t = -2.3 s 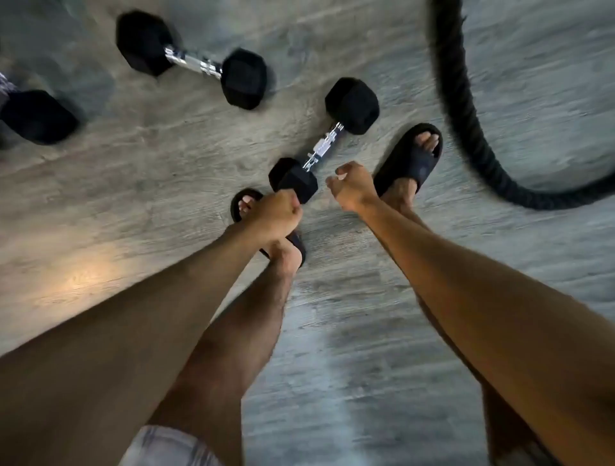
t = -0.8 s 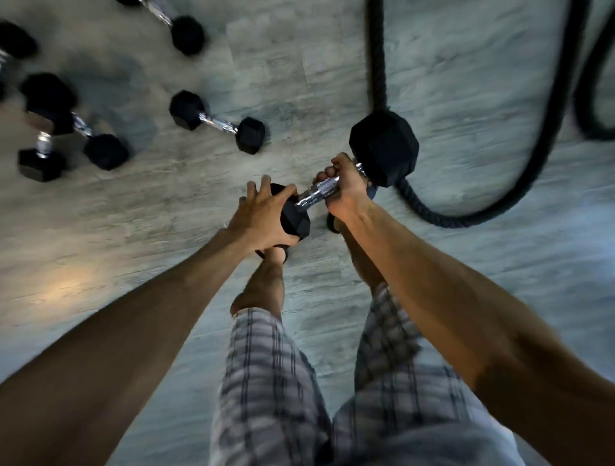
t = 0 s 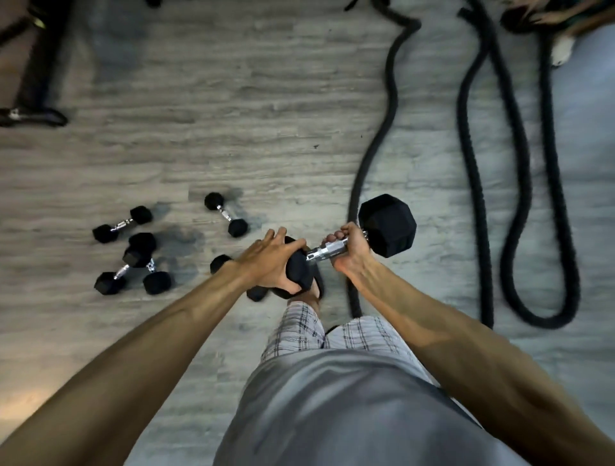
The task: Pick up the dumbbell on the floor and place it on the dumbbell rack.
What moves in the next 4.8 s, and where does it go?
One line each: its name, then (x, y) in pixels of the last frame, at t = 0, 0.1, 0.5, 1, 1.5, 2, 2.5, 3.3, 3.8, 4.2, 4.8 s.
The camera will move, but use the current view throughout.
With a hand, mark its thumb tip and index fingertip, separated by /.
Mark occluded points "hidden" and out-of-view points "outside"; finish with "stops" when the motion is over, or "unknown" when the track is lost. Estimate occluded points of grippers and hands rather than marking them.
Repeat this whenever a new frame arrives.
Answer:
large black hex dumbbell: (334, 248) (338, 229) (336, 135) (330, 41) outside outside outside outside outside outside outside
left hand: (299, 290)/(303, 247) (306, 269)/(310, 231) (305, 162)/(311, 136) (300, 53)/(309, 39) outside outside outside outside outside outside outside
right hand: (339, 229)/(346, 233) (344, 213)/(351, 215) (342, 127)/(348, 125) (337, 39)/(339, 29) outside outside outside outside outside outside outside

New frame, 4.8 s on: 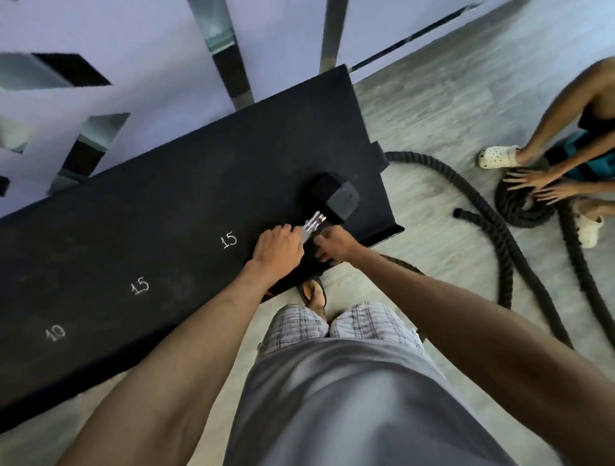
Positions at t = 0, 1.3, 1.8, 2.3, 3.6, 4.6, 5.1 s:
left hand: (306, 242)/(299, 238) outside outside outside outside outside outside
right hand: (321, 240)/(320, 250) outside outside outside outside outside outside

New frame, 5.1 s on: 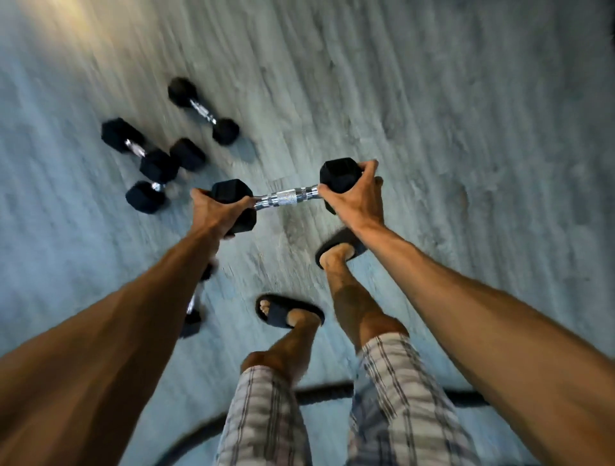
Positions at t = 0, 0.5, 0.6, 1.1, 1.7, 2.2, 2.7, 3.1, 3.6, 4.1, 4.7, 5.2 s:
small black hex dumbbell: (286, 197) (549, 13) outside outside outside outside outside outside outside outside outside outside
left hand: (253, 194)/(218, 193) outside outside outside outside outside outside outside outside outside outside outside
right hand: (317, 186)/(354, 171) outside outside outside outside outside outside outside outside outside outside outside

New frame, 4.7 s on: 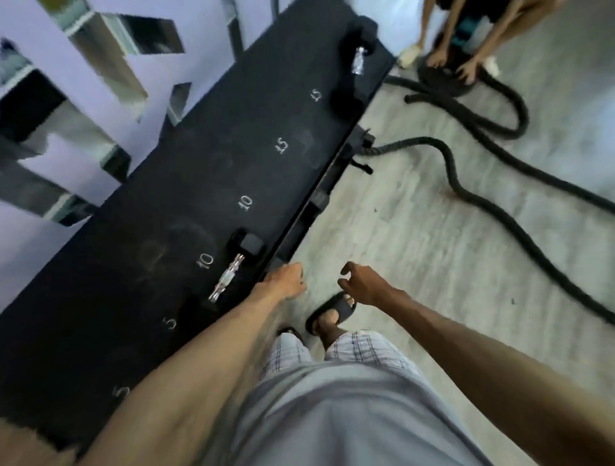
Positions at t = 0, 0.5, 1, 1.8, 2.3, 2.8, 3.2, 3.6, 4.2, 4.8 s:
left hand: (308, 284)/(302, 280) (424, 332)/(418, 323) (557, 420)/(545, 405) outside outside outside outside outside outside outside
right hand: (345, 282)/(350, 276) (467, 382)/(466, 378) outside outside outside outside outside outside outside outside

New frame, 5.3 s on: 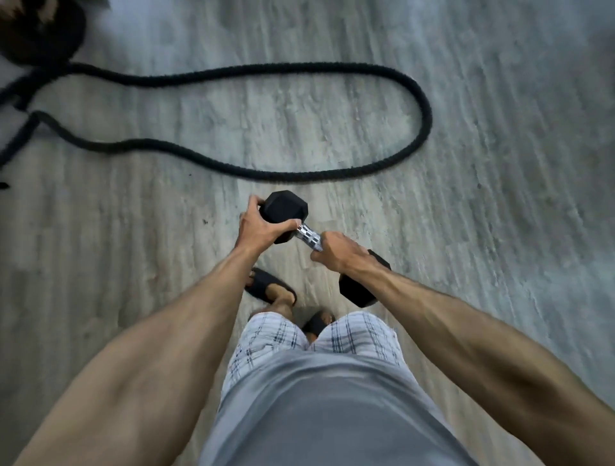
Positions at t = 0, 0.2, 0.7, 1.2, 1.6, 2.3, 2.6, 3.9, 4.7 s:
medium black hex dumbbell: (320, 244) (260, 247) (98, 272) outside outside outside outside outside outside
left hand: (300, 221)/(270, 208) (231, 232)/(200, 228) (46, 281)/(20, 301) outside outside outside outside outside outside
right hand: (314, 256)/(322, 252) (261, 260)/(268, 255) (116, 283)/(124, 270) outside outside outside outside outside outside

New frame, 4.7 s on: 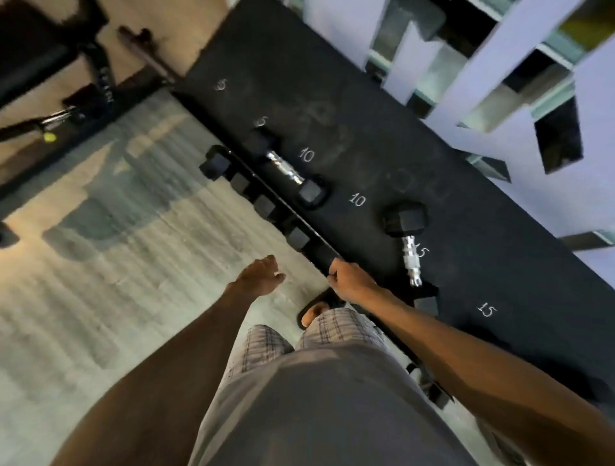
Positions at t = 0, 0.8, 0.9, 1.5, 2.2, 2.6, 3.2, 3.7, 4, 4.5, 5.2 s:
left hand: (279, 277)/(267, 272) (80, 464)/outside outside outside outside outside outside outside outside outside outside
right hand: (325, 277)/(327, 276) (98, 390)/(106, 386) (64, 409)/(68, 409) outside outside outside outside outside outside outside outside

